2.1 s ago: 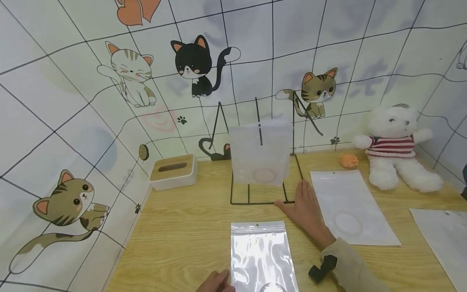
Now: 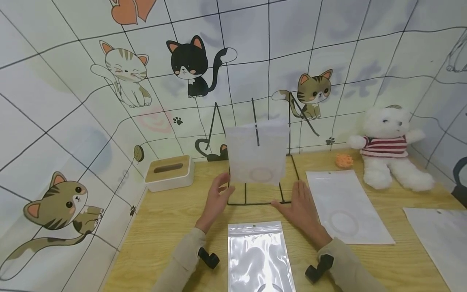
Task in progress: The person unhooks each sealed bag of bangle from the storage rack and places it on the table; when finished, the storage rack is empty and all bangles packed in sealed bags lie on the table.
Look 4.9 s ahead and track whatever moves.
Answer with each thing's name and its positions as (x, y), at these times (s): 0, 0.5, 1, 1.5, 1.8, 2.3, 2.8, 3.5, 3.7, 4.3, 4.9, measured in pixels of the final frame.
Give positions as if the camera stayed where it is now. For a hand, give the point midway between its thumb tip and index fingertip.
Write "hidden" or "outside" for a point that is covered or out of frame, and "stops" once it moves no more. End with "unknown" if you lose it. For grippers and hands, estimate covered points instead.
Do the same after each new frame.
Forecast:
sealed bag with pink bangle: (257, 154) (257, 154) (256, 154) (257, 154) (259, 156) (260, 160) (261, 165) (262, 172) (263, 174) (263, 185) (257, 198)
left hand: (234, 179) (242, 181) (253, 179) (260, 183) (260, 183) (260, 186) (259, 189) (261, 194) (261, 197) (260, 206) (251, 217)

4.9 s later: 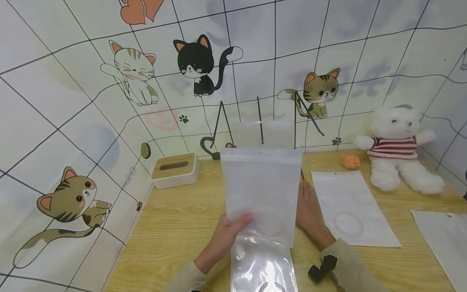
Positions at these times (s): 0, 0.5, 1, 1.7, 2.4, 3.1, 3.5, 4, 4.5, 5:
sealed bag with pink bangle: (261, 197) (221, 197) (191, 207) (153, 229) (152, 234) (157, 231) (158, 229) (160, 223) stops
left hand: (254, 215) (218, 219) (182, 226) (141, 247) (136, 246) (139, 241) (169, 234) (174, 227) (175, 220) (207, 196)

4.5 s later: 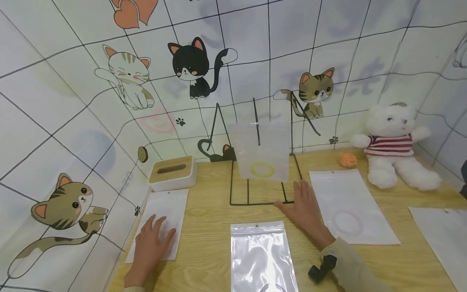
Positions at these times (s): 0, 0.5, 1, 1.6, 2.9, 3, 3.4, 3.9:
sealed bag with yellow bangle: (260, 152) (260, 152) (260, 152) (260, 152) (259, 155) (259, 156) (260, 161) (260, 173)
left hand: (173, 223) (205, 199) (223, 178) (248, 169) (257, 174) (256, 175) (255, 179) (253, 192)

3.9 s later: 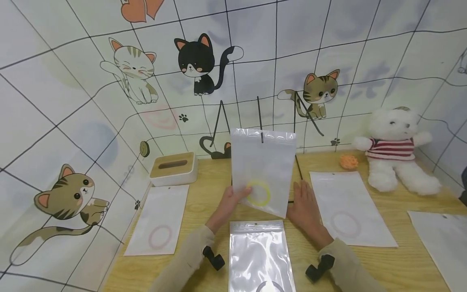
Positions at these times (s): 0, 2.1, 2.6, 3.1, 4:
sealed bag with yellow bangle: (262, 172) hidden hidden (198, 270) (198, 271)

